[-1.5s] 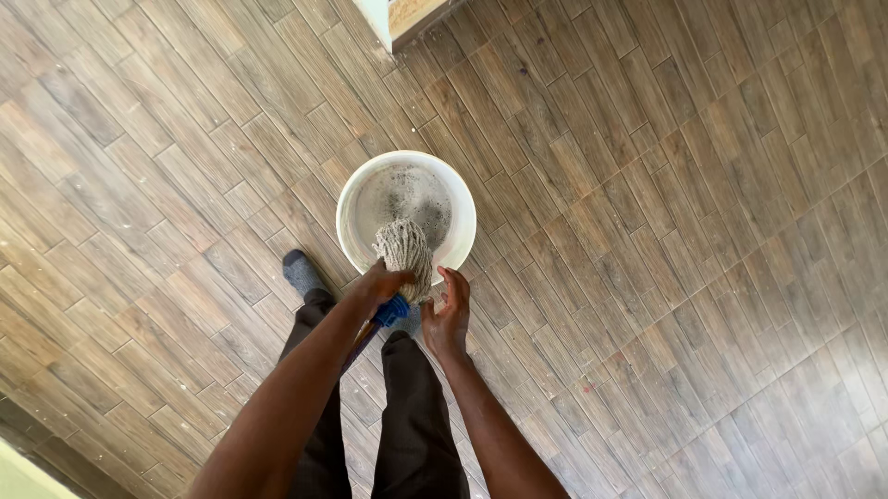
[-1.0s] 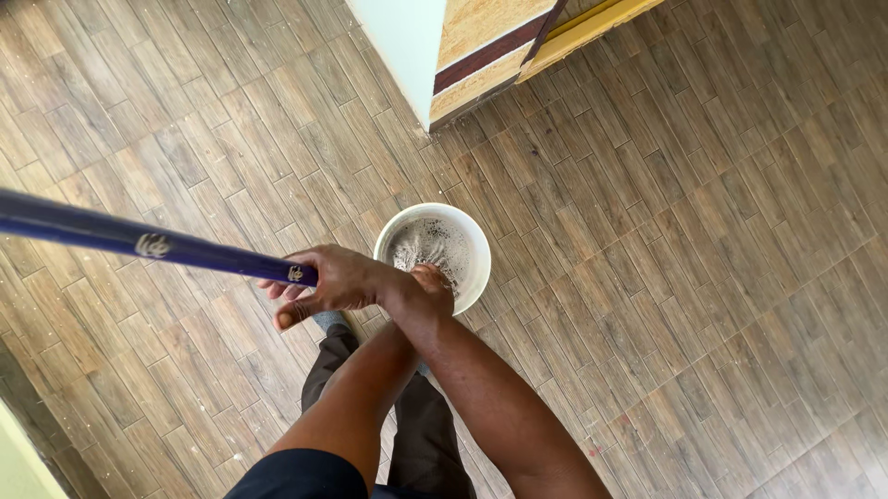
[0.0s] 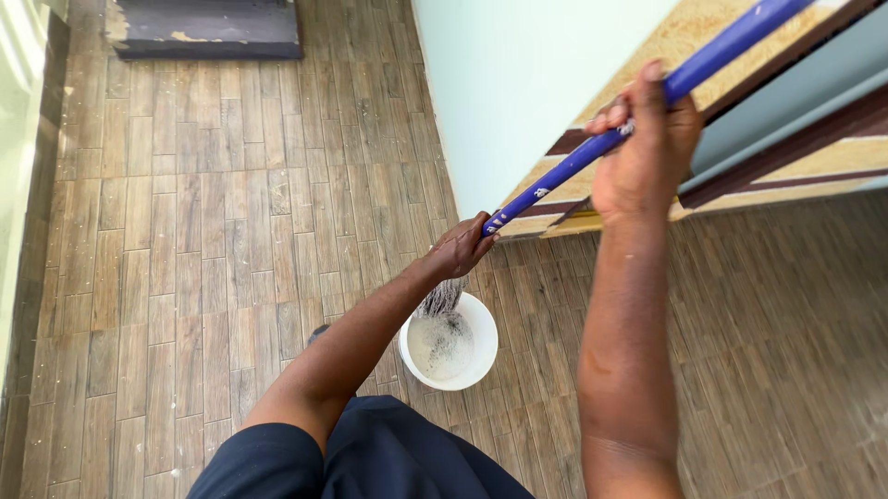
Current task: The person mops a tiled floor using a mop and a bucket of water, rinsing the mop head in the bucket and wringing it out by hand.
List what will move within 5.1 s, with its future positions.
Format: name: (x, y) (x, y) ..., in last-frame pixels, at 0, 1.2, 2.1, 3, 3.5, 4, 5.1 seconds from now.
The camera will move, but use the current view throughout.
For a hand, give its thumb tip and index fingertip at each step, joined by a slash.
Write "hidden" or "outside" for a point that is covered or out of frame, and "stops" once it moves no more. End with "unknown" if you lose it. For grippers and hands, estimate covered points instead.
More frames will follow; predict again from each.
string mop with blue handle: (497, 222) (322, 97) (207, 110) (373, 54) (252, 51) (305, 59) (352, 95)
left hand: (498, 236)/(489, 222) (352, 122)/(343, 126) (227, 137)/(228, 143) (407, 96)/(397, 95) (286, 91)/(278, 97) (330, 83)/(324, 85) (370, 126)/(362, 133)
right hand: (651, 72)/(637, 101) (374, 54)/(374, 63) (264, 13)/(277, 36) (420, 17)/(419, 45) (321, 15)/(327, 43) (376, 37)/(380, 60) (438, 78)/(435, 101)

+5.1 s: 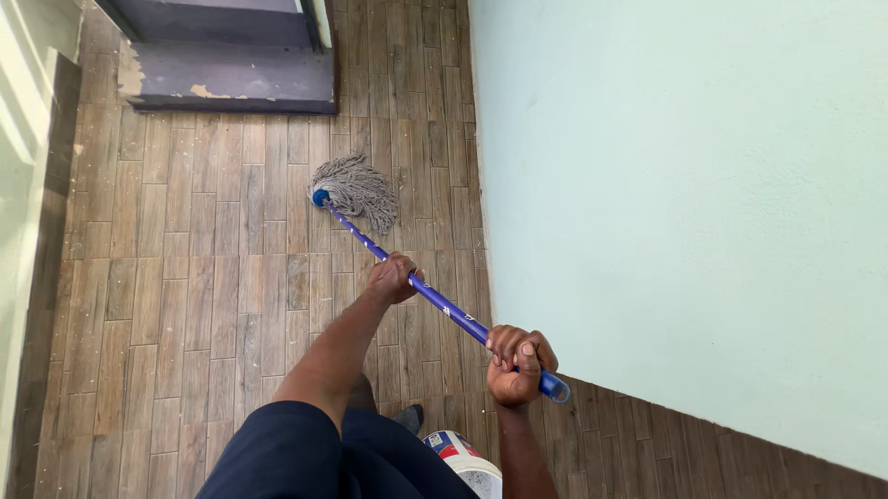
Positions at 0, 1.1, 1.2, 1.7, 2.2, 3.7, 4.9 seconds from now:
string mop with blue handle: (409, 277) (540, 301) (542, 305) (539, 272) (513, 184) (472, 403) (479, 211)
left hand: (421, 274)/(411, 278) (541, 294)/(527, 304) (544, 298)/(531, 304) (537, 278)/(529, 284) (507, 204)/(504, 205) (474, 398)/(475, 395) (478, 225)/(478, 226)
right hand: (528, 345)/(520, 362) (657, 423)/(640, 437) (641, 439)/(627, 449) (604, 402)/(592, 407) (530, 238)/(518, 251) outside (484, 289)/(471, 286)

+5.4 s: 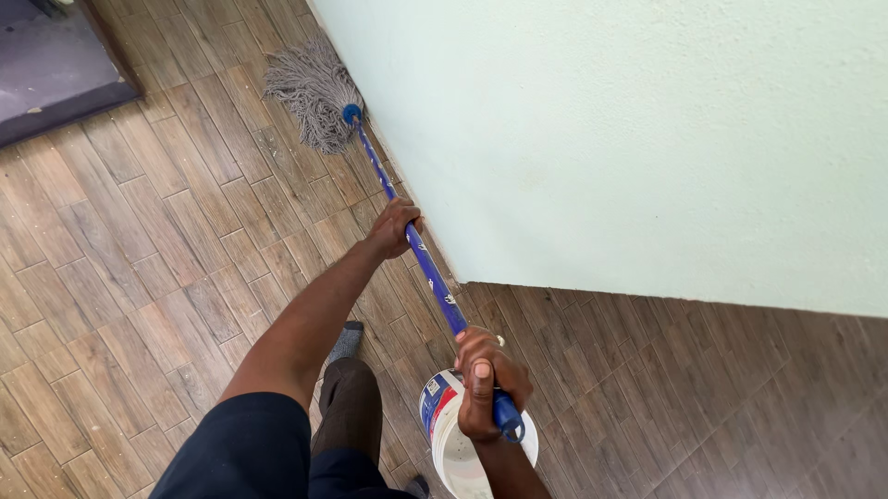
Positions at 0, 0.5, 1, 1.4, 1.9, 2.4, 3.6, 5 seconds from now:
string mop with blue handle: (409, 229) (449, 434) outside (478, 452) (423, 295) (385, 224) outside (358, 322)
left hand: (417, 218)/(411, 226) (451, 388)/(445, 388) (484, 456)/(459, 454) (472, 409)/(470, 408) (421, 279)/(417, 280) (403, 226)/(389, 209) outside (376, 284)/(363, 293)
right hand: (482, 363)/(472, 381) outside outside outside (522, 457)/(498, 442) (442, 306)/(426, 285) outside (429, 448)/(422, 457)

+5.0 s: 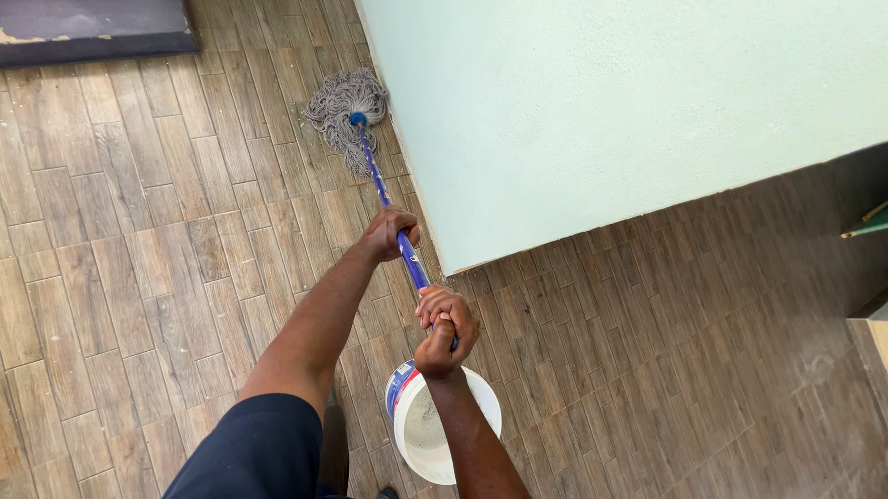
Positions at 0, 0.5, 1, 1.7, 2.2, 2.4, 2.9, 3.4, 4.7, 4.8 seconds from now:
string mop with blue handle: (401, 237) (448, 394) outside (428, 456) (375, 327) (372, 278) (283, 239) (125, 267) (467, 337) (441, 334)
left hand: (416, 229)/(403, 233) (461, 360)/(443, 365) (517, 496)/outside (435, 417)/(423, 421) (388, 318)/(383, 319) (381, 282)/(379, 283) (311, 236)/(309, 237) (169, 251)/(164, 263) (470, 332)/(461, 328) (447, 331)/(438, 327)
right hand: (442, 314)/(435, 320) outside outside outside (448, 431)/(438, 432) (464, 355)/(457, 355) (403, 217)/(396, 220) (201, 260)/(217, 279) (599, 420)/(588, 423) (572, 412)/(561, 414)

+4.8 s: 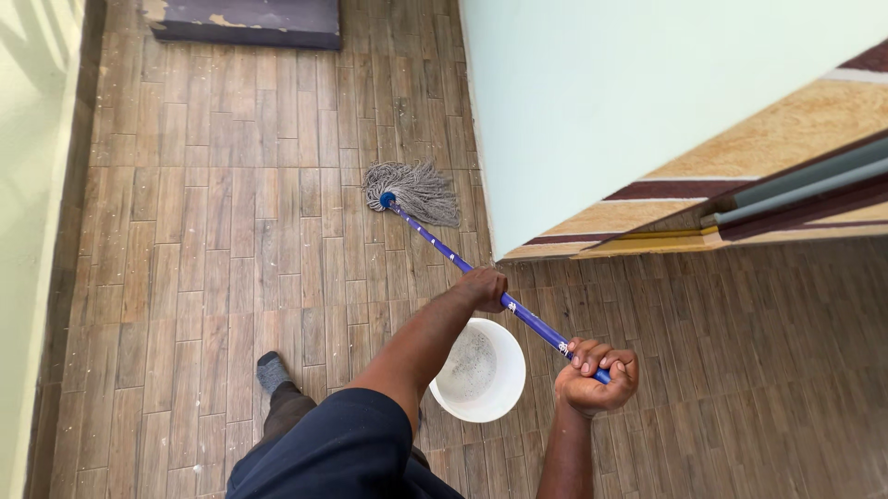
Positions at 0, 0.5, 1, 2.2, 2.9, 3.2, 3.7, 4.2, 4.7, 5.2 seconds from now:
string mop with blue handle: (499, 295) (305, 226) (154, 221) (562, 305) (443, 284) (287, 263) (215, 273) (461, 281) (604, 363) (577, 355)
left hand: (503, 303)/(495, 299) (327, 234)/(323, 236) (206, 221)/(198, 228) (555, 305)/(548, 301) (457, 290)/(452, 289) (321, 261)/(315, 259) (258, 264)/(253, 276) (478, 274)/(468, 281) (603, 358)/(592, 357) (585, 354)/(581, 341)
right hand: (617, 364)/(607, 366) (387, 245)/(382, 250) (185, 214)/(190, 227) (669, 404)/(657, 409) (561, 332)/(553, 333) (368, 268)/(367, 272) (280, 253)/(282, 262) (615, 330)/(604, 341) (758, 498)/outside (775, 433)/(749, 443)

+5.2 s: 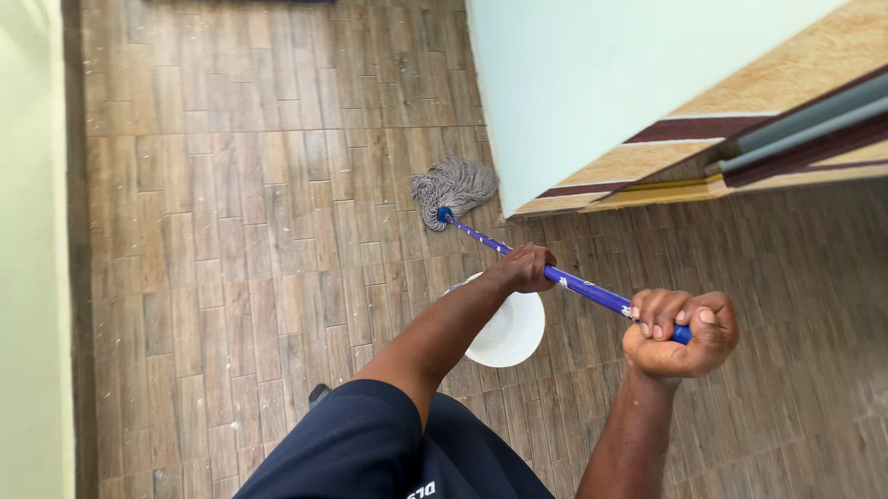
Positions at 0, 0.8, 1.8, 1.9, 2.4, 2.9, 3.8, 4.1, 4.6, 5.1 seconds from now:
string mop with blue handle: (544, 272) (207, 240) (465, 260) (511, 274) (583, 333) (570, 342) (466, 192) (500, 209) (579, 265) (536, 268)
left hand: (555, 276)/(551, 265) (247, 237)/(247, 241) (477, 250)/(469, 259) (521, 263)/(509, 272) (578, 326)/(567, 326) (564, 338)/(556, 335) (462, 209)/(466, 193) (500, 224)/(495, 211) (577, 266)/(558, 274) (532, 264)/(526, 269)
right hand: (707, 309)/(686, 322) (272, 230)/(277, 238) (628, 289)/(615, 303) (681, 327)/(665, 337) (709, 462)/(691, 467) (681, 495)/(668, 490) (503, 261)/(495, 266) (572, 263)/(562, 270) (747, 292)/(737, 298) (644, 343)/(637, 352)

